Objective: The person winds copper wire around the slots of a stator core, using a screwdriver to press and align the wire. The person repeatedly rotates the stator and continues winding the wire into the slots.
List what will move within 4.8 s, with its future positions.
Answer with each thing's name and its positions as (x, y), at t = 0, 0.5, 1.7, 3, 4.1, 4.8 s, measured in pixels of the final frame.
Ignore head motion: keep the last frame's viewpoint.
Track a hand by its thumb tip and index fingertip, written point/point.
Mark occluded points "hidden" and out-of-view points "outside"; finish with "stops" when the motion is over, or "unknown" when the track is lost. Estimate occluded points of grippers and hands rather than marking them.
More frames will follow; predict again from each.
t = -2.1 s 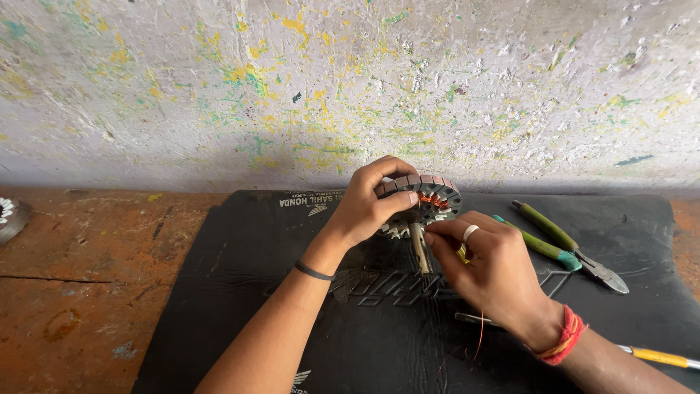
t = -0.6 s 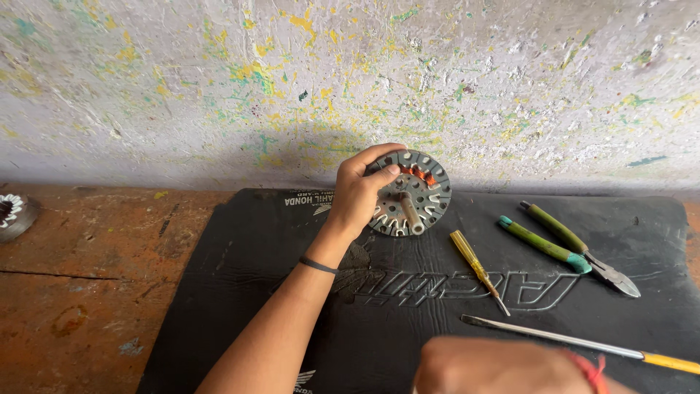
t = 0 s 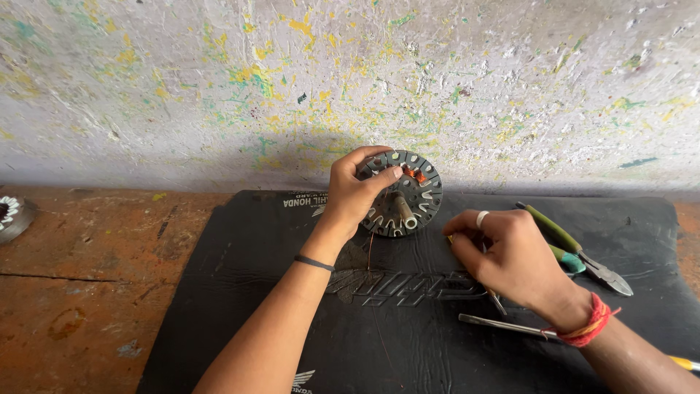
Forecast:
round metal stator core with shaft: (399, 194) (422, 209) (429, 223) (459, 245) (438, 228) (431, 222)
thin copper wire: (370, 252) (366, 276) (379, 280) (488, 292) (470, 300) (422, 270)
left hand: (399, 173)/(394, 154) (428, 206)/(429, 189) (425, 183)/(432, 192) (465, 257)/(487, 226) (442, 221)/(463, 179) (425, 205)/(430, 186)
right hand: (456, 240)/(450, 233) (444, 220)/(447, 197) (448, 224)/(437, 203) (480, 194)/(481, 191) (464, 207)/(466, 194) (441, 319)/(420, 304)

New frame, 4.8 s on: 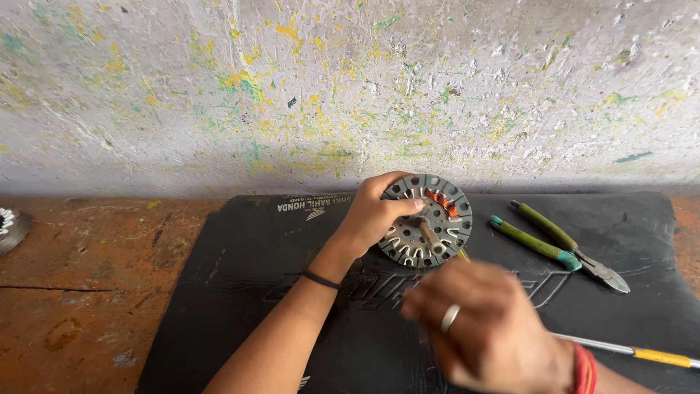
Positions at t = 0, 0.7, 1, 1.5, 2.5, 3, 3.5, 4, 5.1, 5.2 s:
round metal stator core with shaft: (425, 221) (411, 220) (409, 222) (417, 226) (402, 258) (400, 250) (411, 254) (404, 245) (425, 217) (431, 212)
thin copper wire: (417, 271) (396, 305) (392, 312) (386, 321) (360, 320) (369, 301) (369, 303) (370, 304) (410, 319) (415, 309)
small yellow screwdriver: (464, 256) (464, 256) (475, 276) (519, 179) (497, 214) (477, 234) (473, 233) (481, 221) (471, 241) (471, 241)
left hand: (419, 204)/(423, 185) (410, 193)/(406, 175) (407, 194)/(405, 176) (409, 188)/(417, 186) (430, 205)/(427, 178) (426, 192)/(436, 200) (440, 198)/(450, 205) (426, 188)/(440, 205) (412, 166)/(414, 187) (428, 185)/(433, 174)
right hand: (436, 320)/(415, 306) (504, 191)/(502, 189) (450, 271)/(474, 261) (501, 186)/(506, 178) (482, 220)/(485, 204) (454, 240)/(466, 222) (453, 240)/(462, 224) (464, 219)/(468, 208) (452, 215)/(454, 184) (457, 204)/(463, 175)

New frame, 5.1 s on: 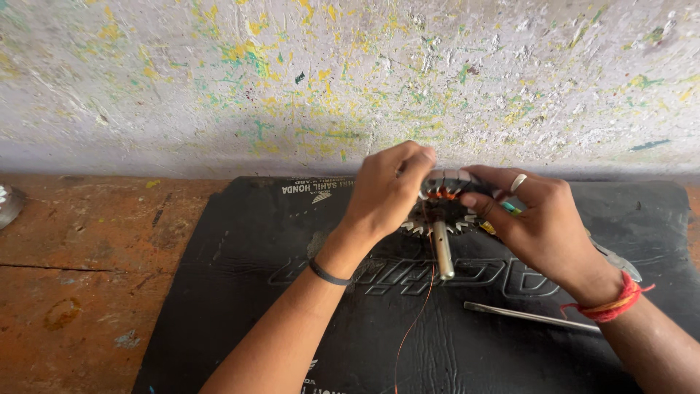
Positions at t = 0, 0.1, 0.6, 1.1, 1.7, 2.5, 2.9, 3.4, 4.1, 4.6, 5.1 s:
round metal stator core with shaft: (440, 205) (446, 199) (453, 202) (452, 195) (474, 209) (459, 204) (461, 204) (453, 199) (452, 197) (433, 193) (441, 196)
thin copper wire: (421, 310) (427, 300) (438, 302) (437, 268) (496, 254) (490, 287) (481, 283) (461, 286) (427, 297) (439, 286) (435, 327)
left hand: (430, 150)/(428, 173) (446, 171)/(450, 159) (456, 186)/(458, 167) (455, 181)/(456, 151) (490, 217)/(494, 183) (475, 202)/(468, 178) (467, 203)/(472, 164) (437, 184)/(443, 179) (430, 173)/(445, 144) (426, 166)/(424, 146) (434, 172)/(437, 148)
right hand: (469, 203)/(471, 170) (473, 192)/(481, 161) (477, 227)/(443, 207) (451, 244)/(453, 232) (510, 168)/(516, 167) (474, 205)/(482, 198) (471, 205)/(474, 194) (458, 220)/(459, 216) (442, 270)/(436, 262) outside/(416, 385) (501, 187)/(507, 149)

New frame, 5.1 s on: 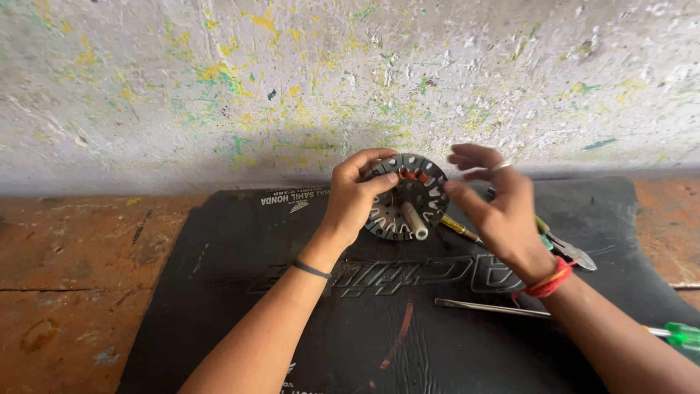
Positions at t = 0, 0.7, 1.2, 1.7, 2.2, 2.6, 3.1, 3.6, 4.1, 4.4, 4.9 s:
round metal stator core with shaft: (404, 198) (415, 197) (416, 198) (411, 191) (408, 193) (405, 177) (403, 181) (396, 204) (399, 213) (396, 210) (393, 212)
thin copper wire: (405, 323) (414, 307) (412, 305) (414, 291) (411, 293) (403, 282) (402, 280) (404, 305) (414, 314) (406, 304) (396, 302)
left hand: (395, 177)/(397, 154) (394, 174)/(406, 165) (391, 173)/(403, 171) (389, 173)/(397, 162) (383, 172)/(393, 168) (378, 155)/(389, 153) (378, 158)/(384, 151) (378, 164)/(386, 167) (384, 168)/(386, 185) (398, 190)/(391, 182) (399, 185)/(389, 182)
right hand: (454, 186)/(457, 151) (439, 179)/(427, 179) (434, 177)/(422, 179) (445, 171)/(432, 162) (438, 177)/(439, 165) (429, 162)/(425, 149) (428, 165)/(429, 152) (420, 186)/(415, 171) (420, 209)/(395, 192) (419, 205)/(408, 190) (416, 206)/(404, 186)

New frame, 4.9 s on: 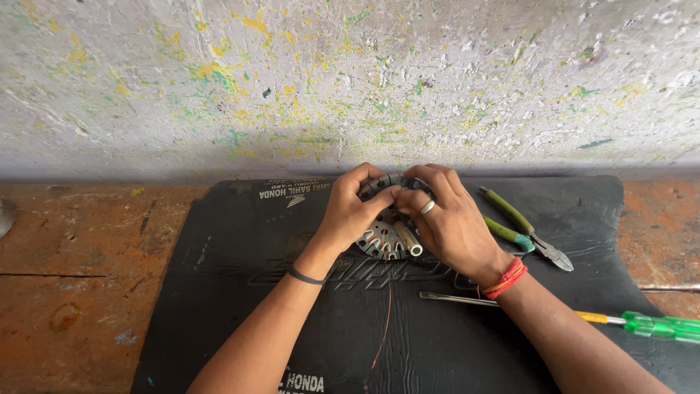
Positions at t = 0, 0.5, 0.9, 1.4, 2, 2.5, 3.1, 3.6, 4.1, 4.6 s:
round metal stator core with shaft: (390, 218) (389, 204) (398, 210) (407, 215) (395, 212) (399, 205) (396, 206) (391, 204) (384, 201) (379, 206)
thin copper wire: (388, 306) (417, 269) (423, 263) (424, 257) (402, 292) (401, 281) (383, 269) (371, 298) (382, 295) (377, 272)
left hand: (398, 190)/(388, 187) (398, 200)/(388, 180) (409, 214)/(398, 190) (419, 222)/(430, 179) (389, 207)/(401, 191) (386, 192)/(393, 185) (385, 181)/(392, 162) (376, 179)/(379, 169) (364, 171)/(375, 169) (362, 191)/(379, 165)
right hand: (413, 213)/(401, 194) (426, 195)/(429, 190) (427, 192)/(433, 190) (438, 188)/(433, 183) (421, 212)/(417, 205) (393, 242)/(404, 243) (373, 320)/(371, 316) (373, 393)/(382, 390) (433, 214)/(430, 223) (385, 209)/(377, 199)

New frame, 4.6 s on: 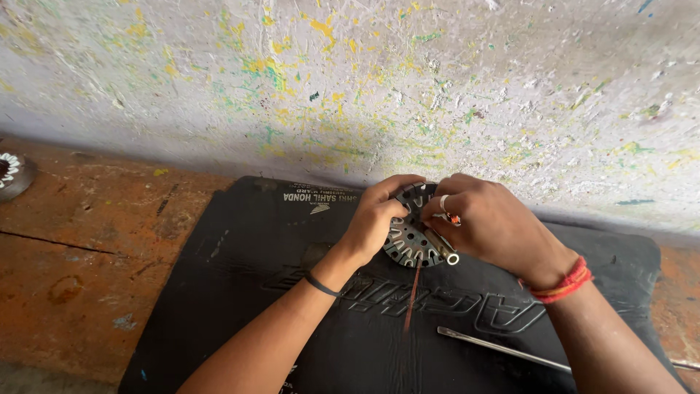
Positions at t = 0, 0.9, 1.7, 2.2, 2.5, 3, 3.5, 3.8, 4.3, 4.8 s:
round metal stator core with shaft: (419, 225) (439, 228) (441, 229) (435, 227) (432, 228) (427, 227) (431, 225) (432, 224) (424, 220) (424, 222)
thin copper wire: (413, 293) (440, 279) (440, 282) (450, 292) (434, 287) (414, 302) (393, 316) (399, 347) (411, 300) (392, 291)
left hand: (404, 208)/(425, 185) (438, 212)/(441, 187) (433, 211)/(440, 194) (419, 204)/(433, 196) (416, 208)/(435, 201) (415, 205)/(431, 201) (427, 201)/(430, 193) (425, 199)/(428, 193) (418, 198)/(426, 190) (425, 194)/(433, 186)
right hand: (431, 230)/(423, 219) (453, 185)/(449, 175) (451, 184)/(447, 178) (467, 192)/(466, 187) (457, 199)/(456, 193) (448, 235)/(443, 225) (393, 376)/(389, 364) (447, 308)/(420, 288) (445, 225)/(436, 212) (441, 228)/(437, 219)

